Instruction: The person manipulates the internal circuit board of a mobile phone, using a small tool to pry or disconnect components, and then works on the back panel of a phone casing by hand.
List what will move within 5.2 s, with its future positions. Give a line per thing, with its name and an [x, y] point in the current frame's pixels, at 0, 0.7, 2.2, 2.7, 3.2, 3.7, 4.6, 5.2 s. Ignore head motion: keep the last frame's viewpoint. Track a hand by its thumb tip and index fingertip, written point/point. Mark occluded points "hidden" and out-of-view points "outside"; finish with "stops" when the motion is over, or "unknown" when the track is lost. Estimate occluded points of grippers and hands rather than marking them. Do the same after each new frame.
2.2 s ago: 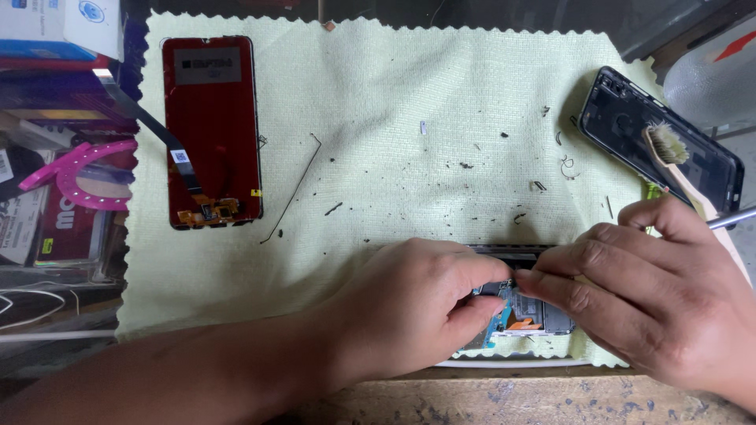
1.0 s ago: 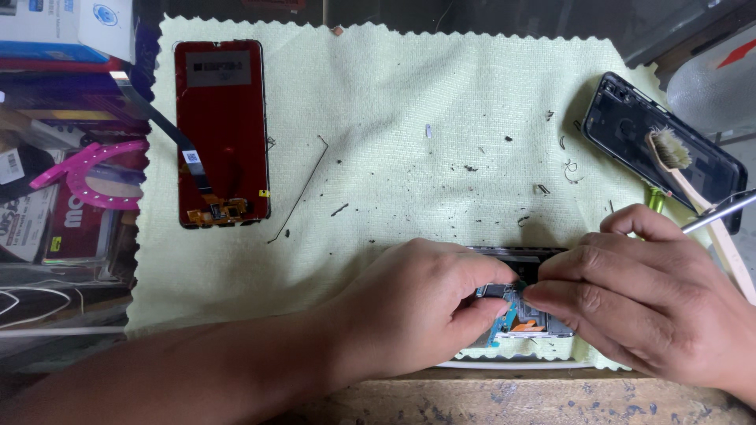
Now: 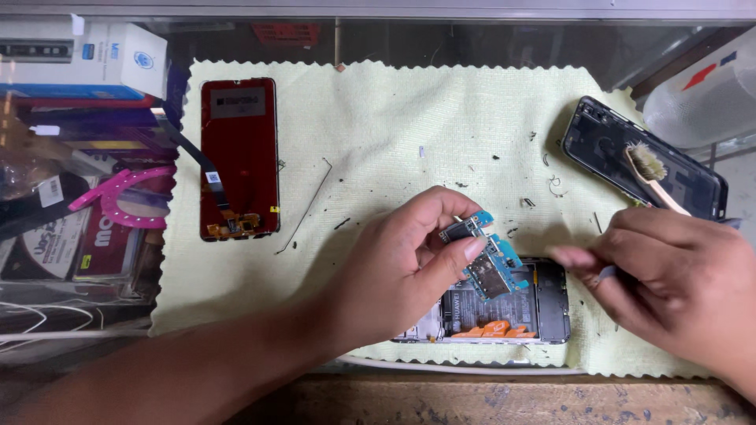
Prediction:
teal phone circuit board: [487, 257] [488, 247] [512, 268] [515, 268] [513, 267] [514, 265] [494, 251] [490, 259]
slim metal pry tool: [607, 273] [677, 220] [668, 219] [673, 215] [671, 213] [668, 215] [678, 237] [685, 252]
left hand: [480, 247]/[478, 224] [476, 249]/[474, 226] [494, 279]/[479, 276] [500, 279]/[486, 272] [501, 276]/[488, 277] [502, 271]/[489, 275] [487, 286]/[508, 229] [493, 285]/[500, 272]
right hand: [575, 256]/[595, 256] [547, 295]/[522, 272] [553, 305]/[555, 230] [558, 310]/[557, 241] [552, 311]/[556, 245] [546, 296]/[562, 249] [580, 265]/[573, 217] [543, 300]/[524, 254]

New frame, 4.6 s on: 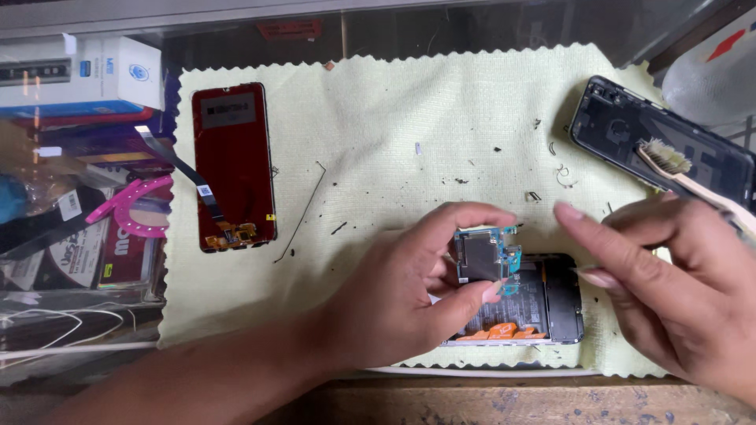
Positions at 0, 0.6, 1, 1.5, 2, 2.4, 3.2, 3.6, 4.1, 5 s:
slim metal pry tool: [689, 236] [697, 253] [683, 258] [684, 267] [708, 268] [699, 274] [700, 272] [698, 275] [694, 271] [526, 258]
left hand: [479, 296]/[502, 234] [488, 293]/[496, 278] [488, 292]/[490, 278] [482, 291]/[488, 277] [485, 292]/[490, 276] [483, 293]/[490, 277] [482, 294]/[487, 280] [483, 291]/[488, 277] [482, 291]/[490, 275] [485, 291]/[492, 260]
right hand: [585, 267]/[573, 217] [544, 305]/[521, 259] [549, 317]/[518, 256] [548, 321]/[515, 264] [554, 299]/[526, 265] [535, 293]/[529, 265] [546, 304]/[523, 269] [548, 311]/[521, 268] [546, 314]/[524, 271] [558, 264]/[575, 254]

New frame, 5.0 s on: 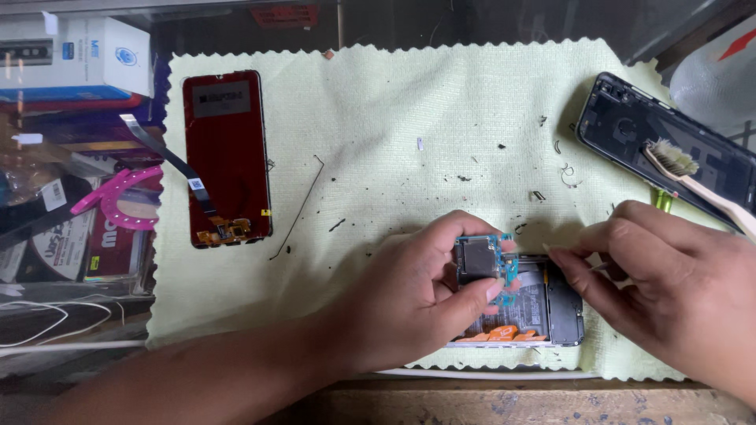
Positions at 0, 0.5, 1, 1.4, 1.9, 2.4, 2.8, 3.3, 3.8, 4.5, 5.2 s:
teal phone circuit board: [486, 261] [486, 272] [487, 277] [493, 284] [498, 284] [495, 285] [487, 289] [492, 293] [490, 295] [490, 301] [491, 307]
slim metal pry tool: [534, 256] [639, 279] hidden hidden hidden hidden hidden outside [752, 259] [743, 268] [727, 266]
left hand: [494, 291]/[502, 258] [505, 304]/[509, 262] [499, 308]/[503, 267] [503, 324]/[515, 232] [503, 319]/[513, 274] [503, 317]/[521, 268] [503, 301]/[531, 267] [506, 309]/[530, 273] [509, 307]/[528, 274] [501, 316]/[526, 282] [505, 317]/[523, 291]
right hand: [567, 263]/[586, 254] [585, 272]/[589, 243] [576, 272]/[585, 250] [557, 282]/[539, 233] [552, 296]/[548, 244] [549, 312]/[546, 251] [605, 288]/[578, 223] [579, 287]/[559, 259] [574, 298]/[547, 266] [570, 308]/[541, 273] [558, 322]/[536, 286]

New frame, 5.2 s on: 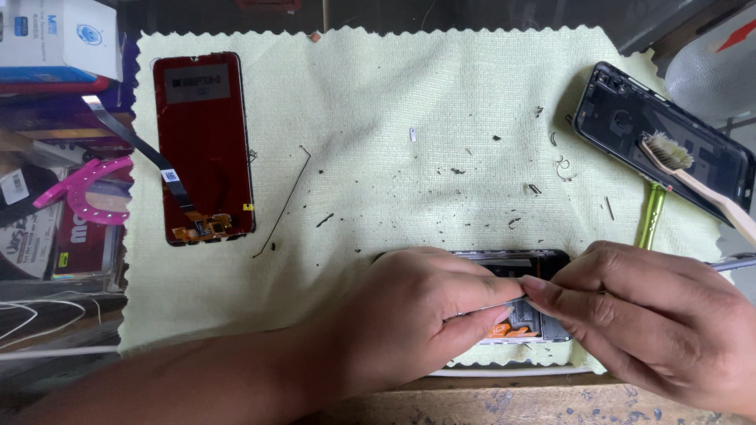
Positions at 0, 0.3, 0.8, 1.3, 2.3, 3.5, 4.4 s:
slim metal pry tool: [723, 264] [721, 264] [734, 260] [742, 266] [728, 274] [742, 272] [715, 269]
right hand: [553, 321]/[531, 285] [557, 320]/[536, 290] [551, 318]/[539, 289] [553, 312]/[540, 285] [546, 315]/[538, 278] [553, 302]/[540, 276] [560, 305]/[533, 272]

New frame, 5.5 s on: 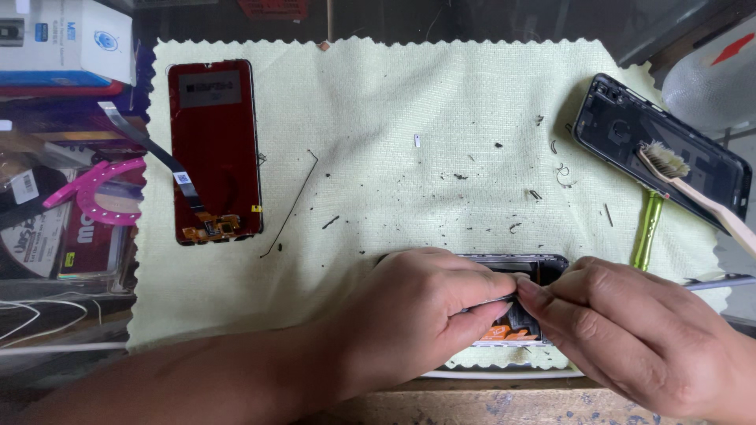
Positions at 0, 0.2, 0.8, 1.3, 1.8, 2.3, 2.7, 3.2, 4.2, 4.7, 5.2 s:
slim metal pry tool: [709, 283] [707, 281] [694, 258] [711, 268] [709, 270] [709, 271] [716, 288] [725, 265] [729, 282] [726, 285] [724, 290]
right hand: [534, 325]/[537, 292] [536, 330]/[539, 295] [553, 338]/[527, 293] [547, 328]/[529, 291] [545, 330]/[528, 288] [542, 321]/[532, 286] [549, 331]/[534, 293] [552, 320]/[536, 297] [556, 328]/[533, 282] [552, 331]/[528, 280] [555, 335]/[528, 286]

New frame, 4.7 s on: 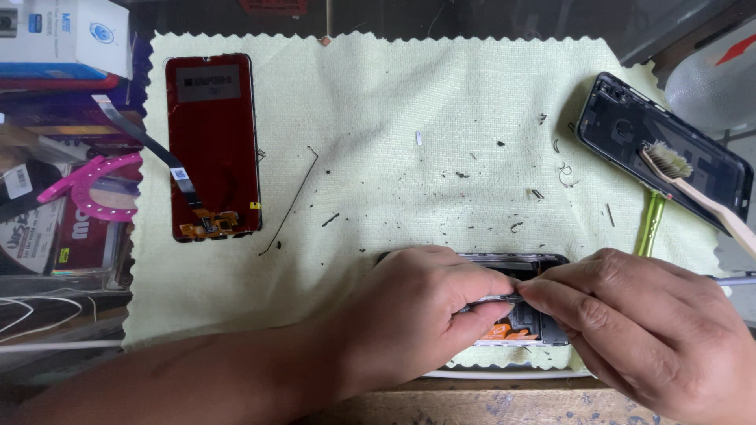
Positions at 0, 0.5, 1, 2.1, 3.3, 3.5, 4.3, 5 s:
slim metal pry tool: [730, 282] [729, 287] [740, 277] [743, 267] [737, 270] [735, 271] [735, 276] [736, 278]
right hand: [554, 328]/[531, 277] [557, 332]/[531, 283] [563, 325]/[529, 289] [565, 322]/[532, 280] [574, 345]/[531, 282] [567, 341]/[529, 282] [564, 340]/[532, 282] [572, 361]/[532, 284]

